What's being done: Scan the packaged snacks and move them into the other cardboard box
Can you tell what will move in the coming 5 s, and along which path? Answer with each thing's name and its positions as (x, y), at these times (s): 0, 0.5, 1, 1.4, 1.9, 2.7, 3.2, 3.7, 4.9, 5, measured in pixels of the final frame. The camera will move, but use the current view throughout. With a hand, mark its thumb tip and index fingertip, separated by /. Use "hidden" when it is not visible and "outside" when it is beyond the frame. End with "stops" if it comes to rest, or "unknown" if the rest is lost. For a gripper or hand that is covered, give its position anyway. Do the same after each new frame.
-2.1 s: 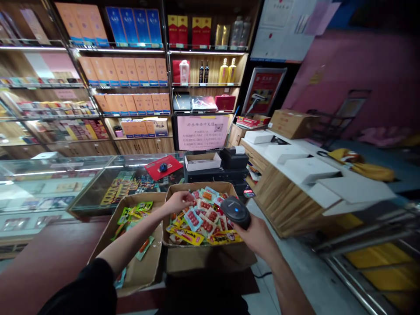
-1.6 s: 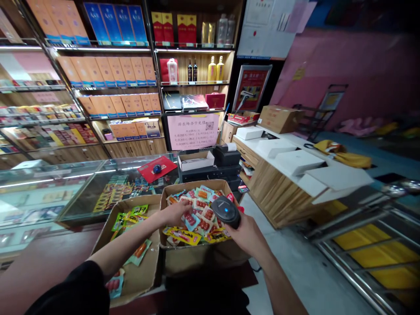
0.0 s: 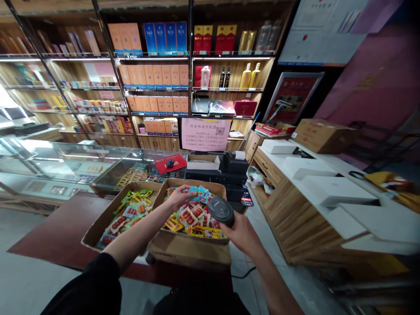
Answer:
black handheld barcode scanner: (220, 209) (210, 207) (213, 201) (222, 209) (221, 215) (197, 198) (194, 200) (196, 196) (208, 197) (208, 198)
blue sausage snack packet: (199, 193) (133, 222) hidden hidden hidden hidden hidden hidden hidden hidden
green snack packet: hidden hidden hidden hidden hidden (188, 186) (185, 185) (151, 190) (144, 192) (144, 192)
left hand: (198, 192)/(191, 190) (132, 195)/(128, 196) (168, 185)/(165, 185) (195, 193)/(200, 189) (201, 202)/(205, 195) (182, 186)/(181, 182) (177, 185)/(176, 183) (141, 191)/(139, 190) (186, 217)/(194, 214) (184, 220)/(194, 216)
right hand: (221, 220)/(218, 215) (208, 215)/(210, 212) (209, 208)/(213, 206) (217, 216)/(220, 213) (216, 221)/(220, 217) (191, 207)/(195, 201) (189, 208)/(193, 204) (191, 203)/(195, 200) (202, 204)/(208, 200) (203, 204)/(209, 200)

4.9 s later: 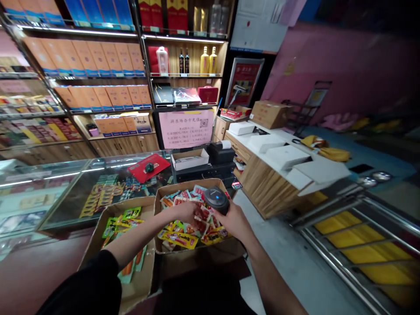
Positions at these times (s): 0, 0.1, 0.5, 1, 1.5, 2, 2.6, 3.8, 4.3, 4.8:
black handheld barcode scanner: (217, 199) (217, 200) (217, 204) (208, 208) (198, 212) (197, 216) (198, 203) (219, 209) (212, 210) (194, 220)
yellow snack packet: hidden hidden hidden (182, 190) (169, 198) (167, 207) hidden hidden hidden hidden
yellow snack packet: hidden hidden hidden hidden hidden hidden hidden hidden (175, 190) (163, 204)
left hand: (196, 228)/(203, 220) (196, 231)/(203, 222) (196, 238)/(205, 223) (188, 195)/(185, 194) (168, 200)/(161, 202) (165, 209)/(157, 211) (87, 254)/(85, 253) (183, 213)/(188, 207) (178, 194)/(176, 193) (163, 211)/(158, 210)

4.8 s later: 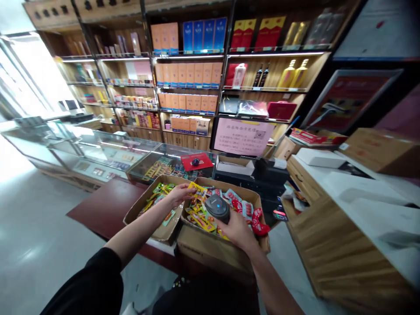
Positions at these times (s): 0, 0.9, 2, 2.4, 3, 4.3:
black handheld barcode scanner: (218, 207) (212, 205) (251, 209) (254, 212) (239, 206) (214, 202)
yellow snack packet: (198, 188) (162, 193) (163, 228) stops
yellow snack packet: hidden hidden hidden hidden (211, 183) (167, 188)
left hand: (197, 190)/(194, 188) (163, 195)/(159, 194) (222, 204)/(226, 199) unknown
right hand: (215, 217)/(216, 208) (209, 214)/(209, 207) (245, 214)/(249, 212) (247, 218)/(252, 213) (235, 213)/(238, 208) (213, 210)/(213, 206)

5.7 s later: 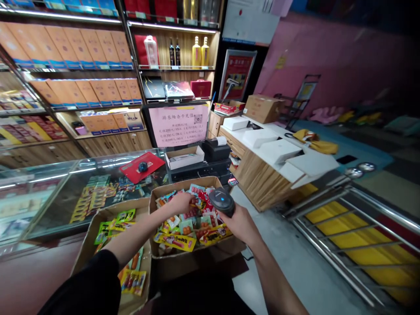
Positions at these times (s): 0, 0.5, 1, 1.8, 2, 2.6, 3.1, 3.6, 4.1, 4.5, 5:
black handheld barcode scanner: (222, 202) (199, 210) (184, 225) (183, 216) (187, 211) (224, 199) (236, 199) (227, 197) (198, 206) (191, 220) (186, 218)
yellow snack packet: hidden (171, 196) (150, 221) (96, 260) hidden hidden hidden hidden hidden hidden hidden
blue sausage snack packet: hidden hidden hidden hidden hidden (196, 192) (210, 193) (192, 196) (165, 201) (161, 214) (155, 218)
left hand: (193, 207)/(193, 204) (177, 199)/(172, 195) (155, 222)/(144, 220) (93, 257)/(89, 258) (93, 255)/(89, 255) (189, 197)/(184, 193) (214, 204)/(217, 190) unknown
right hand: (220, 210)/(221, 205) (201, 221)/(199, 211) (189, 238)/(186, 227) (185, 229)/(184, 219) (187, 223)/(187, 214) (222, 208)/(224, 204) (232, 207)/(233, 201) (226, 205)/(226, 201) (201, 217)/(198, 208) (196, 232)/(191, 221) (191, 231)/(190, 220)

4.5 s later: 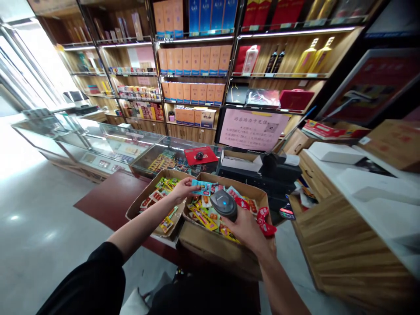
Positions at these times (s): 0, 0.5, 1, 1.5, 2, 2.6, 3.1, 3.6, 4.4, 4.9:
black handheld barcode scanner: (224, 204) (220, 201) (219, 194) (253, 207) (278, 230) (258, 216) (225, 204) (214, 208) (217, 201) (233, 204)
blue sausage snack packet: (203, 187) (198, 187) (150, 199) hidden hidden hidden hidden hidden hidden hidden
blue sausage snack packet: hidden hidden hidden hidden hidden (227, 187) (200, 185) (194, 189) (158, 185) hidden
left hand: (203, 187)/(196, 183) (196, 186)/(190, 183) (158, 181)/(156, 180) (212, 186)/(209, 183) (234, 202)/(241, 200) (230, 187)/(226, 188) (203, 187)/(200, 182) (195, 190)/(189, 187) (163, 184)/(160, 183) (177, 188)/(174, 186)
right hand: (223, 214)/(223, 206) (219, 211)/(222, 205) (215, 201)/(219, 199) (247, 214)/(253, 211) (271, 235)/(274, 232) (254, 224)/(257, 216) (223, 214)/(224, 206) (215, 220)/(216, 213) (213, 212)/(217, 206) (229, 213)/(233, 210)

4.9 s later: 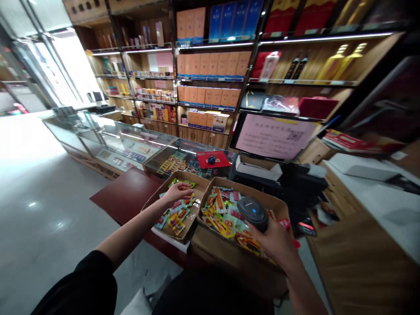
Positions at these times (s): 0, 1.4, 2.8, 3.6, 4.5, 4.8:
black handheld barcode scanner: (253, 213) (306, 252) (242, 214) (248, 206) (310, 271) (305, 267)
blue sausage snack packet: hidden (239, 196) (217, 192) (173, 204) hidden hidden
left hand: (195, 190)/(191, 188) (238, 199)/(239, 198) (216, 192)/(209, 187) (190, 184)/(186, 181) (243, 210)/(247, 207) (244, 206)/(251, 204)
right hand: (250, 222)/(253, 218) (298, 258)/(301, 253) (243, 226)/(242, 219) (245, 215)/(248, 212) (306, 283)/(305, 272) (301, 278)/(300, 270)

